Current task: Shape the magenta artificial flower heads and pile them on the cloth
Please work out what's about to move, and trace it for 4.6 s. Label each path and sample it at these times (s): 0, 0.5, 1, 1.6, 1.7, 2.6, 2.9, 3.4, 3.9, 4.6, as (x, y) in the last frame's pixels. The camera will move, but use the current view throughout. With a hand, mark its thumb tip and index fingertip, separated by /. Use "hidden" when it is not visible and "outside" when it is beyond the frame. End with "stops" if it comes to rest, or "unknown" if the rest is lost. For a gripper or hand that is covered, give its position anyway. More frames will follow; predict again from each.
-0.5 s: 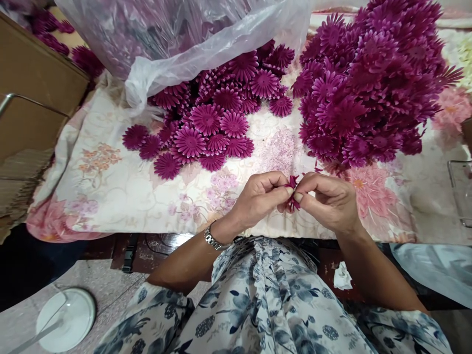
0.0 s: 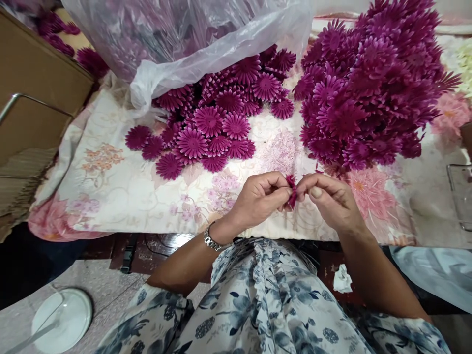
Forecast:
stack of magenta flower petal layers: (291, 192) (297, 195) (297, 186) (301, 178) (301, 180) (302, 193) (298, 198) (247, 197) (287, 178) (299, 177)
magenta artificial flower layer: hidden hidden hidden hidden hidden hidden hidden (379, 188) (458, 56) hidden
left hand: (297, 192)/(288, 201) (305, 194)/(291, 202) (312, 186)/(292, 192) (303, 181)/(298, 188) (299, 184)/(295, 191) (300, 197)/(289, 201) (303, 202)/(295, 207) (273, 201)/(269, 205) (295, 179)/(281, 189) (314, 183)/(293, 186)
right hand: (305, 193)/(299, 197) (303, 195)/(304, 198) (304, 185)/(306, 191) (308, 182)/(306, 188) (310, 182)/(307, 190) (304, 198)/(309, 202) (304, 197)/(309, 204) (354, 186)/(357, 198) (439, 81)/(471, 38) (304, 188)/(305, 185)

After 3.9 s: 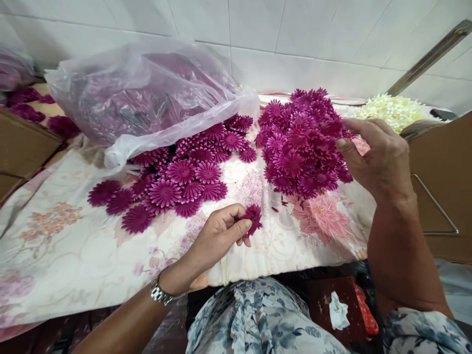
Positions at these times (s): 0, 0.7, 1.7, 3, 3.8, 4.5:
stack of magenta flower petal layers: (251, 218) (262, 216) (270, 221) stops
left hand: (257, 219)/(249, 229) (272, 221)/(259, 224) (274, 235)/(267, 230) (269, 225)/(267, 222) (275, 227)/(267, 226) (266, 226)/(262, 224)
right hand: (332, 144)/(338, 123) (267, 225)/(268, 222) (273, 228)/(274, 227) (274, 225)/(274, 229) (275, 221)/(279, 227) (274, 221)/(278, 227)

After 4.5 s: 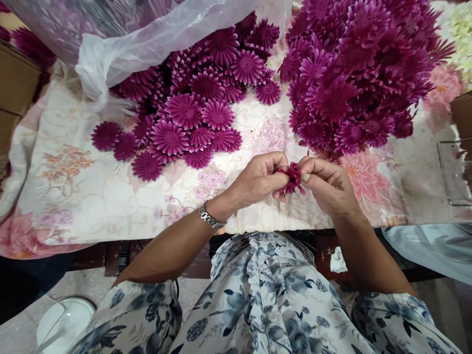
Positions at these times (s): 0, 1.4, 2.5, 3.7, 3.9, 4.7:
left hand: (290, 181)/(284, 178) (297, 175)/(289, 177) (305, 179)/(285, 184) (304, 170)/(294, 174) (311, 173)/(296, 175) (306, 185)/(296, 190)
right hand: (300, 177)/(304, 184) (302, 173)/(304, 174) (336, 158)/(340, 162) (320, 163)/(312, 160) (307, 174)/(309, 169) (302, 186)/(305, 191)

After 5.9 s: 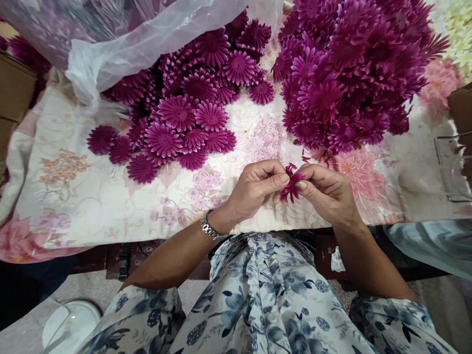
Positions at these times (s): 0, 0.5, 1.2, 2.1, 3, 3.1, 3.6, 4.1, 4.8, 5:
stack of magenta flower petal layers: (291, 182) (292, 181) (292, 180) (290, 182) (291, 182) (288, 181) (294, 183) (293, 179) (283, 188) (271, 175)
magenta artificial flower layer: hidden hidden hidden hidden hidden hidden hidden (317, 171) (326, 161) (335, 154)
left hand: (297, 178)/(284, 189) (298, 177)/(285, 182) (299, 183)/(286, 184) (286, 183)/(280, 186) (298, 181)/(287, 186) (307, 184)/(289, 187) (305, 184)/(291, 191) (295, 183)/(283, 194) (286, 193)/(277, 198) (277, 176)/(272, 179)
right hand: (295, 187)/(294, 190) (298, 180)/(295, 185) (302, 176)/(301, 185) (301, 180)/(294, 182) (297, 183)/(298, 185) (295, 185)/(296, 187) (308, 178)/(306, 183) (318, 170)/(317, 178) (338, 161)/(335, 165) (341, 154)/(338, 161)

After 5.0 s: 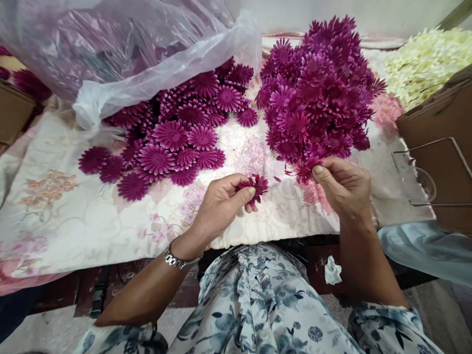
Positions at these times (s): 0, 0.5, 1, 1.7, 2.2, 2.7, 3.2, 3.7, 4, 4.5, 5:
stack of magenta flower petal layers: (255, 188) (270, 188) (266, 198) (276, 199) (276, 199) (270, 195) (264, 196) (266, 197) (264, 197) (272, 201) (273, 206)
left hand: (260, 189)/(257, 192) (273, 192)/(271, 194) (279, 192)/(266, 207) (277, 203)/(269, 206) (264, 196)/(263, 195) (274, 204)/(270, 209) (268, 202)/(265, 208) (265, 203)/(261, 212) (263, 201)/(255, 215) (269, 202)/(264, 190) (266, 200)/(265, 201)
right hand: (313, 168)/(312, 174) (314, 155)/(305, 148) (274, 204)/(273, 199) (285, 195)/(281, 198) (285, 190)/(283, 197) (278, 195)/(275, 202) (273, 200)/(267, 202) (272, 203)/(269, 200) (271, 205)/(268, 205) (273, 205)/(275, 208) (275, 202)/(280, 211)

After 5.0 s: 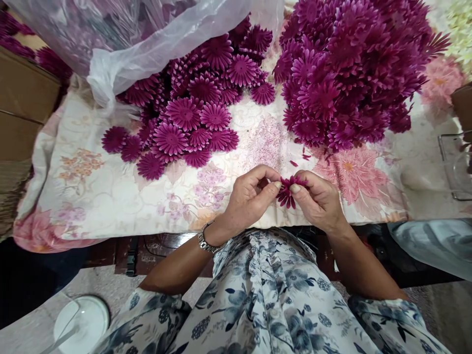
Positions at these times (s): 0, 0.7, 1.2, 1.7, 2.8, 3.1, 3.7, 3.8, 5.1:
stack of magenta flower petal layers: (288, 191) (285, 184) (280, 186) (284, 189) stops
left hand: (281, 183)/(280, 185) (285, 199)/(282, 198) (280, 186)/(274, 196) (283, 190)/(277, 200) (279, 187)/(275, 194) (277, 192)/(276, 202) (275, 190)/(275, 201) (277, 191)/(276, 202) (279, 197)/(274, 202)
right hand: (291, 187)/(295, 196) (285, 189)/(295, 194) (279, 201)/(284, 195) (291, 193)/(283, 199) (306, 182)/(297, 187) (301, 182)/(292, 187) (288, 202)/(287, 181) (281, 205)/(285, 184) (289, 195)/(290, 198)

